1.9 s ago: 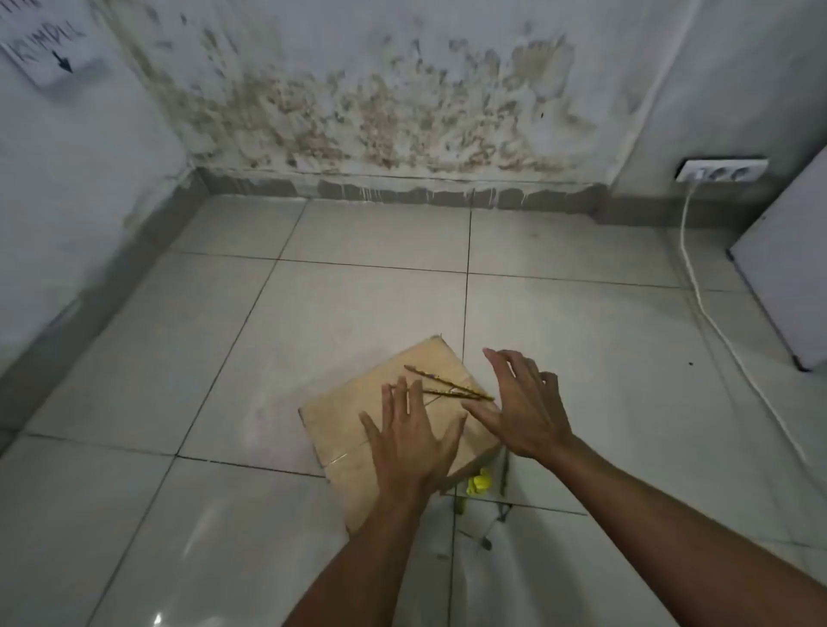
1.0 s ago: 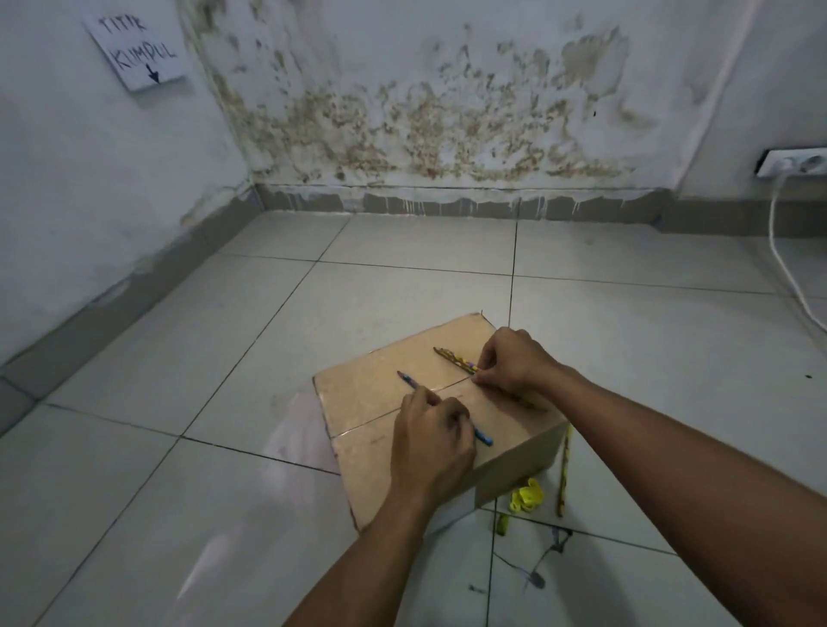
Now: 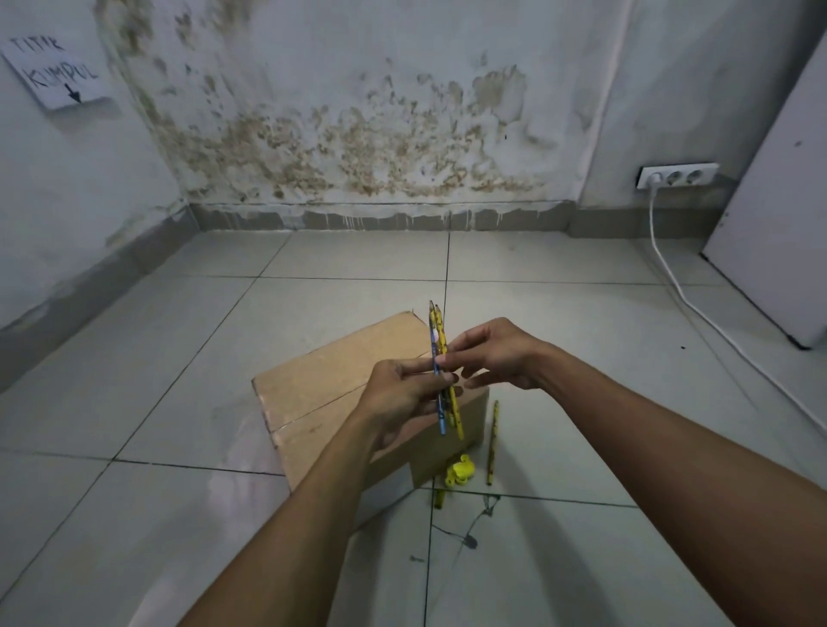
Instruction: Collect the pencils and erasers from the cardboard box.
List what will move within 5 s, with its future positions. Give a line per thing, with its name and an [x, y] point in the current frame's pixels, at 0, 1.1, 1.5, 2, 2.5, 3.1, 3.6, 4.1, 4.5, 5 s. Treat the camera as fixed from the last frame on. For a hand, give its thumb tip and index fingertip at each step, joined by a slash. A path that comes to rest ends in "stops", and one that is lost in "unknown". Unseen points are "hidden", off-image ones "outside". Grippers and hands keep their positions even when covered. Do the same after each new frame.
bunch of yellow and blue pencils: [445, 370] [447, 380] [455, 376] [451, 372] [440, 381] [431, 374] [431, 373] [439, 368] [443, 350] [437, 354]
yellow patterned pencil: [494, 443] [501, 433] [487, 365] [461, 369] hidden hidden hidden hidden hidden hidden
small yellow and red erasers: [459, 472] [459, 472] [459, 472] [459, 472] [459, 472] [454, 478] [490, 459] [526, 440] [524, 414] [521, 381]
left hand: [450, 380]/[454, 366] [453, 389]/[452, 367] [462, 384]/[463, 372] [456, 380]/[458, 372] [448, 390]/[445, 378] [437, 383]/[436, 370] [437, 383]/[436, 371] [446, 379]/[443, 367] [445, 359]/[444, 344] [439, 362]/[440, 352]
right hand: [440, 367]/[444, 365] [495, 447]/[511, 439] [489, 379]/[484, 371] [467, 383]/[462, 375] [468, 484]/[477, 451] [429, 499]/[459, 468] [450, 497]/[462, 492] [535, 404]/[521, 415] [478, 371]/[481, 383] [470, 409]/[459, 407]

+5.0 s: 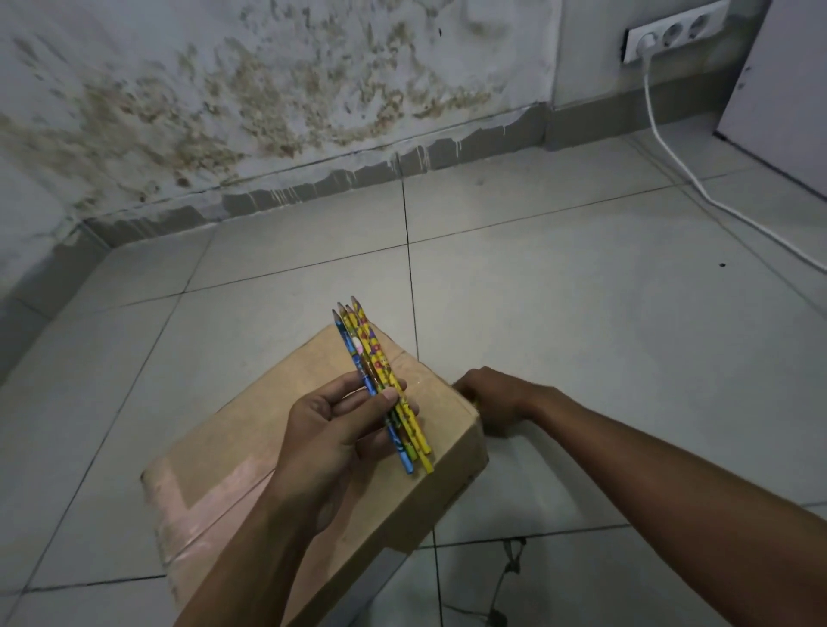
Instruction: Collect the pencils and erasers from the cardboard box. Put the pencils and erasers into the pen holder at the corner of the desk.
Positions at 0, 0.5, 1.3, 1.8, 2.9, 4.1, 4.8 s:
bunch of yellow and blue pencils: [384, 385] [388, 387] [363, 382] [356, 295] hidden hidden hidden
small yellow and red erasers: [523, 380] [510, 334] hidden hidden hidden hidden hidden
left hand: [388, 400]/[392, 375] [397, 401]/[398, 369] [377, 386]/[386, 352] [368, 301]/[392, 280] unknown
right hand: [463, 414]/[449, 413] [484, 314]/[483, 322] [289, 260]/[324, 313] [271, 179]/[353, 229] unknown

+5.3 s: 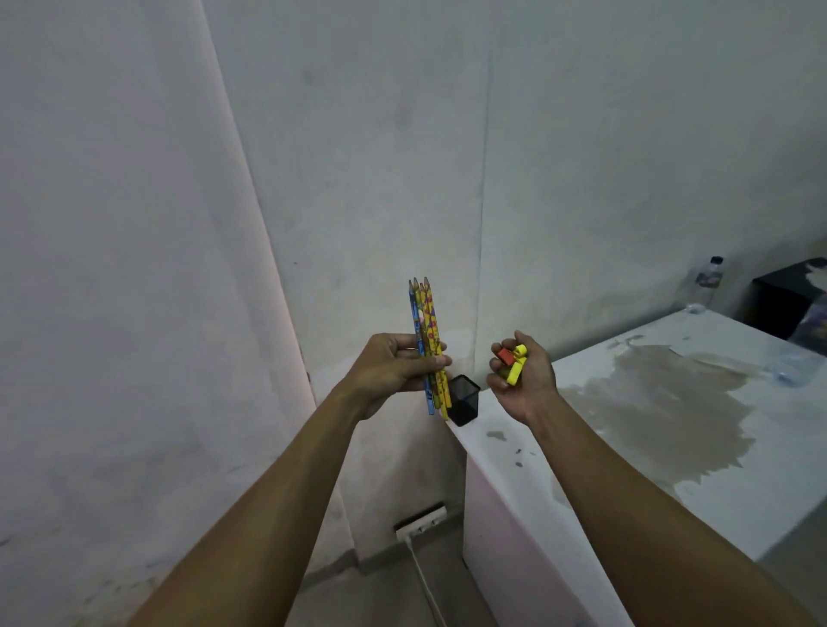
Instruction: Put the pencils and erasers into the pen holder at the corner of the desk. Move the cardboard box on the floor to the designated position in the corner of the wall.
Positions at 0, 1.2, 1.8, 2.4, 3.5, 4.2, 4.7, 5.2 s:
bunch of yellow and blue pencils: [430, 348] [447, 339] [448, 345] [456, 356] [458, 382] [458, 381] [458, 374] [458, 374]
small yellow and red erasers: [513, 361] [468, 352] [450, 382] hidden hidden hidden hidden hidden
left hand: [441, 362]/[441, 349] [451, 346]/[452, 339] [452, 352]/[453, 344] [460, 364]/[460, 360] [445, 389]/[440, 393] [449, 390]/[456, 389] [442, 371]/[427, 376] [419, 354]/[375, 337]
right hand: [508, 336]/[503, 346] [475, 339]/[472, 352] [472, 344]/[465, 354] [455, 347]/[452, 343] [472, 376]/[469, 381] [476, 385]/[474, 394] [467, 370]/[483, 364] [423, 354]/[444, 317]

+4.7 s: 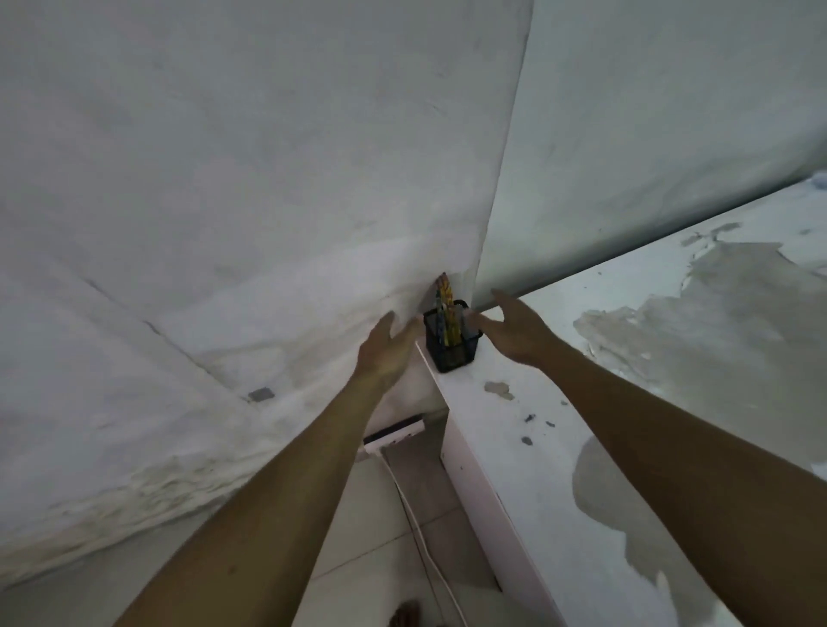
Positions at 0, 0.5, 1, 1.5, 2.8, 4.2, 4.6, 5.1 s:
left hand: [418, 312]/[393, 309] [339, 348]/[236, 285] outside unknown
right hand: [464, 309]/[493, 289] [353, 341]/[417, 231] outside unknown

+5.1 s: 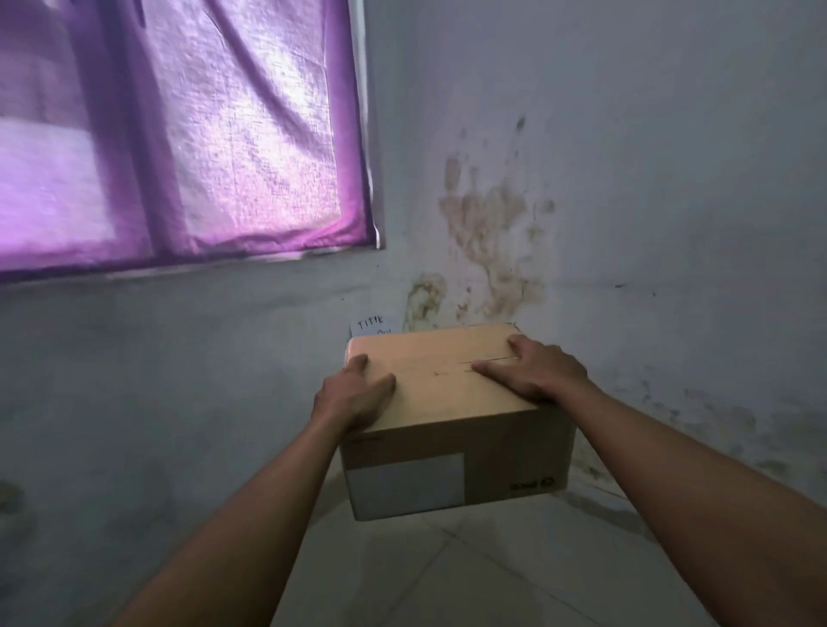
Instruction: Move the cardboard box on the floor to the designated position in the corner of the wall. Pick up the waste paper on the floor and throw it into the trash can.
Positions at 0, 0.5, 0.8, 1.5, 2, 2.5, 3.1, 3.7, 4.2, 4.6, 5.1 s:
brown cardboard box: [455, 416] [420, 370] [410, 397] [397, 448] [397, 463] stops
left hand: [391, 375]/[363, 355] [366, 354]/[344, 347] [382, 392]/[364, 380] [385, 455]/[364, 441] [388, 474]/[369, 458] [387, 457]/[360, 439] [402, 423]/[371, 389] [370, 395]/[314, 335] [457, 500]/[406, 429] outside outside
right hand: [470, 359]/[508, 338] [421, 325]/[446, 317] [414, 356]/[430, 353] [411, 411]/[415, 405] [418, 442]/[414, 432] [406, 444]/[420, 424] [417, 427]/[433, 387] [426, 402]/[463, 331] [469, 513]/[515, 433] outside outside

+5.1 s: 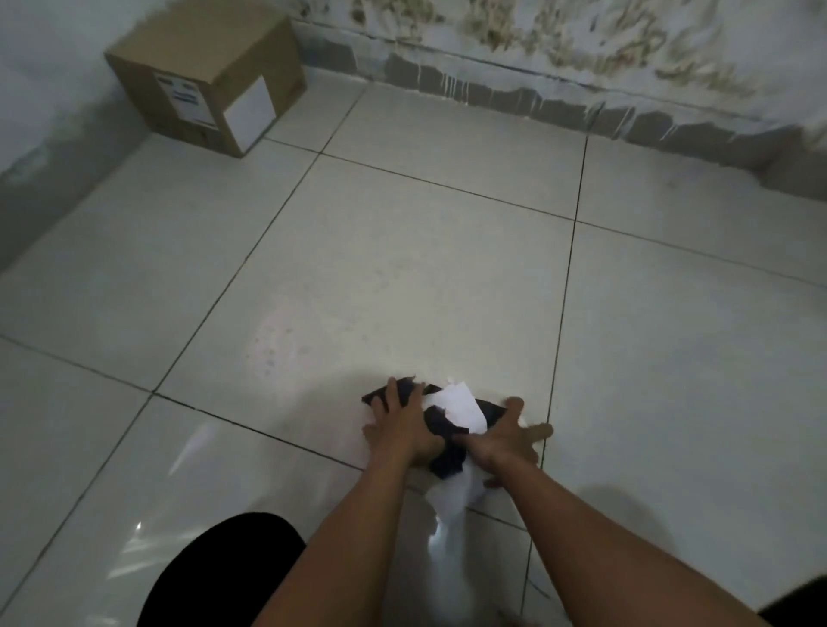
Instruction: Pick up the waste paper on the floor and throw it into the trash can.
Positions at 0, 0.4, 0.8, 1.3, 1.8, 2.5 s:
black and white paper scraps: [450, 433] [432, 424] [419, 381] [31, 292] hidden outside
left hand: [438, 442]/[419, 382] [437, 442]/[430, 403] [440, 401]/[407, 360] [202, 299]/[194, 235] unknown
right hand: [448, 436]/[499, 406] [422, 421]/[418, 405] [425, 383]/[430, 378] [249, 262]/[235, 274] outside outside

